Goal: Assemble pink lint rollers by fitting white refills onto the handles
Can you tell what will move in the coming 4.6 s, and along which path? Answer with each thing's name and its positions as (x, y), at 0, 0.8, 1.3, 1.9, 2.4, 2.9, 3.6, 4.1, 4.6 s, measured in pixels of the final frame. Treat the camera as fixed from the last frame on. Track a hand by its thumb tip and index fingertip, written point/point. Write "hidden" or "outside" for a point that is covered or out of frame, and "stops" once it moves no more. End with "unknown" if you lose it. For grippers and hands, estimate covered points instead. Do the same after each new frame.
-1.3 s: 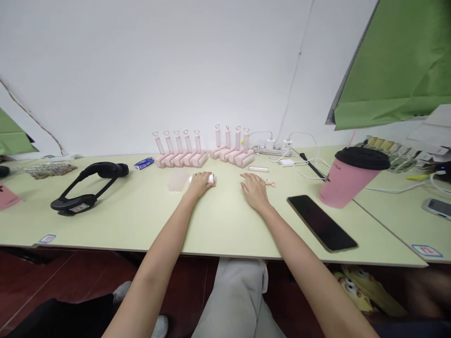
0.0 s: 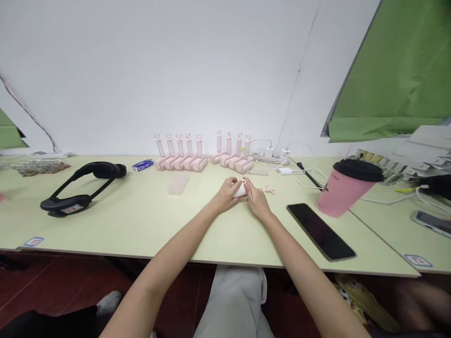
white lint refill roll: (240, 190) (239, 190) (237, 191) (236, 192) (229, 194) (231, 192) (232, 190) (248, 183) (252, 187)
round pink end cap: hidden hidden hidden hidden hidden hidden (258, 191) (262, 187) (255, 182)
left hand: (242, 195)/(244, 182) (241, 194)/(242, 182) (236, 196)/(240, 186) (241, 202)/(242, 189) (227, 202)/(225, 181) (226, 196)/(225, 184) (210, 175)/(207, 169) (254, 189)/(252, 178) (258, 194)/(253, 175)
right hand: (246, 184)/(243, 178) (243, 185)/(240, 179) (241, 189)/(238, 182) (269, 185)/(263, 178) (241, 200)/(239, 190) (244, 197)/(244, 189) (253, 191)/(256, 184) (261, 185)/(264, 178) (253, 183)/(260, 173)

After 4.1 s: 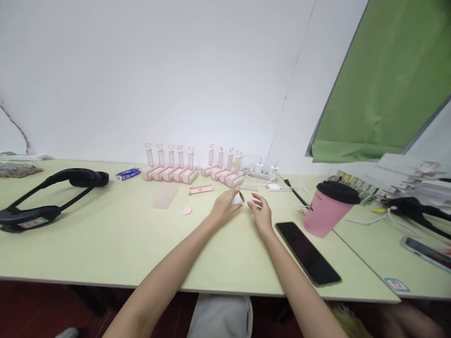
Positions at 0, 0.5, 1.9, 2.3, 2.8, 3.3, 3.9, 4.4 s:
white lint refill roll: (237, 199) (240, 203) (255, 204) (242, 192) (245, 190) (237, 188) (228, 197) (225, 195)
round pink end cap: (186, 210) (186, 210) (191, 209) (217, 184) (242, 188) (233, 186) hidden hidden
left hand: (243, 206)/(241, 194) (246, 211)/(242, 191) (194, 210)/(187, 218) (218, 180)/(218, 180) (243, 190)/(242, 183) (232, 191)/(234, 180) (224, 199)/(217, 196) (221, 196)/(213, 191)
right hand: (250, 201)/(253, 194) (242, 200)/(249, 190) (264, 199)/(260, 200) (254, 188)/(249, 187) (251, 188)/(244, 189) (243, 187)/(237, 189) (252, 191)/(251, 195) unknown

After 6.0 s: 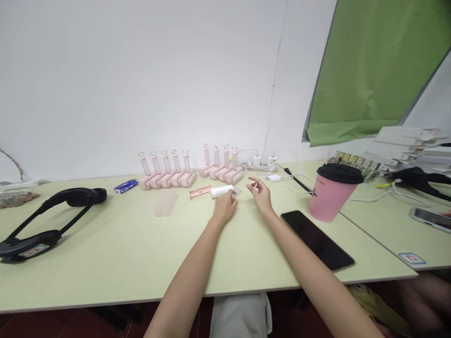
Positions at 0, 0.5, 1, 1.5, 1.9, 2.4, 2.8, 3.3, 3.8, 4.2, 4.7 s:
white lint refill roll: (221, 192) (221, 192) (221, 192) (221, 192) (221, 192) (221, 192) (221, 192) (222, 189) (227, 191) (243, 188) (249, 186)
pink roller frame: (200, 192) (200, 192) (200, 192) (200, 192) (200, 192) (200, 192) (200, 192) (200, 192) (200, 192) (200, 192) (211, 189)
translucent pink handle: (236, 192) (243, 193) (244, 201) (246, 202) (247, 199) (246, 201) (243, 199) (259, 188) (248, 189) hidden hidden
pink heart-shaped loop plug: (254, 185) (251, 188) (251, 198) (252, 198) (251, 195) (250, 196) (248, 195) (270, 191) (246, 197) hidden hidden
left hand: (233, 200)/(235, 194) (240, 201)/(241, 197) (243, 205)/(239, 205) (247, 205)/(243, 205) (246, 203)/(244, 204) (246, 205)/(243, 203) (245, 203)/(241, 199) (223, 197)/(218, 185) (220, 196)/(222, 188) (236, 192)/(229, 174) (206, 197)/(204, 190)
right hand: (249, 183)/(249, 179) (248, 184)/(250, 190) (248, 192)/(255, 201) (252, 190)/(256, 199) (251, 188)/(255, 198) (249, 191)/(255, 197) (246, 189)/(250, 199) (273, 187)/(270, 191) (252, 188)/(248, 190) (252, 186)/(253, 182) (258, 183)/(257, 182)

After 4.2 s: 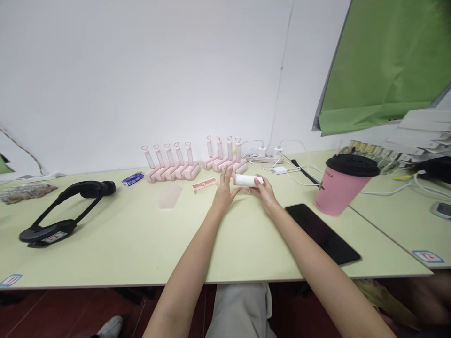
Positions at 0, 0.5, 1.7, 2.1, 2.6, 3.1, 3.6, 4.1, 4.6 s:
white lint refill roll: (246, 180) (252, 178) (252, 188) (248, 186) (248, 185) (246, 187) (239, 184) (241, 189) (244, 191)
pink roller frame: (204, 185) (214, 181) (250, 197) (247, 197) (246, 196) (248, 196) (241, 198) (242, 208) (245, 210)
left hand: (238, 184)/(231, 167) (209, 189)/(207, 182) (246, 200)/(244, 188) (241, 195)/(237, 189) (242, 194)/(239, 183) (252, 199)/(241, 175) (252, 192)/(242, 178) (253, 199)/(241, 181) (255, 200)/(244, 185)
right hand: (255, 178)/(256, 175) (261, 175)/(260, 174) (261, 178)/(261, 183) (252, 184)/(253, 176) (250, 188)/(252, 176) (254, 178)/(250, 173) (247, 182)/(250, 175) (248, 182)/(243, 182) (251, 184)/(246, 187)

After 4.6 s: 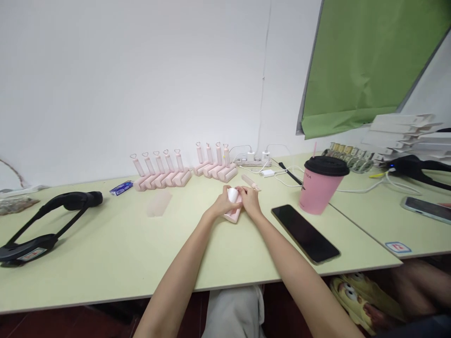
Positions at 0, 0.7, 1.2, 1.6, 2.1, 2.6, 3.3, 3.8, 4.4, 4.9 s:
white lint refill roll: (233, 195) (232, 199) (217, 198) (223, 194) (230, 191) (233, 195) (239, 196) (241, 195) (240, 198) (232, 204)
pink roller frame: (233, 214) (239, 209) (219, 206) (226, 200) (234, 200) (235, 211) (241, 215) (244, 213) (246, 211) (242, 214)
left hand: (242, 204)/(232, 189) (235, 190)/(234, 183) unknown
right hand: (239, 188)/(234, 191) (239, 184)/(232, 183) (219, 211)/(216, 191) (224, 200)/(220, 187) (235, 192)/(235, 183) (239, 187)/(236, 190) (242, 185)/(243, 193) (244, 184)/(244, 190) (244, 182)/(241, 186) (242, 182)/(237, 180)

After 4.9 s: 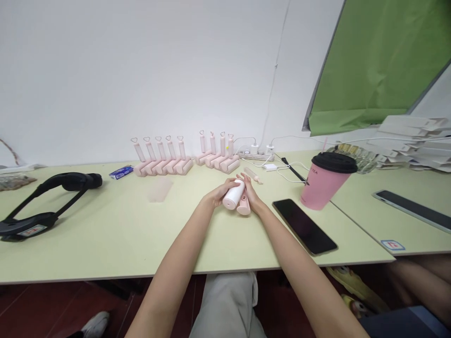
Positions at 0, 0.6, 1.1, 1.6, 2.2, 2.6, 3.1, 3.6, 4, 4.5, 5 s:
white lint refill roll: (234, 194) (229, 187) (240, 183) (241, 186) (245, 185) (245, 186) (246, 185) (246, 185) (247, 183) (248, 184) (246, 187)
pink roller frame: (244, 205) (233, 193) (241, 194) (241, 195) (245, 195) (245, 195) (245, 195) (248, 195) (248, 193) (250, 196) (248, 197)
left hand: (242, 183)/(241, 179) (219, 173)/(220, 176) (236, 190)/(232, 176) (236, 195)/(237, 181) (240, 197)/(237, 178) (238, 195)/(238, 178) (239, 195)/(238, 178) (241, 198)/(238, 177) (242, 197)/(237, 177) (243, 198)/(236, 176) (243, 201)/(242, 183)
right hand: (246, 174)/(240, 171) (226, 194)/(225, 180) (252, 176)/(249, 182) (251, 179)/(249, 179) (246, 184)/(247, 180) (245, 183)/(249, 179) (245, 181)/(254, 180) (251, 179)/(255, 179) (252, 178)/(253, 178) (252, 177)/(253, 179) (249, 178)/(251, 181)

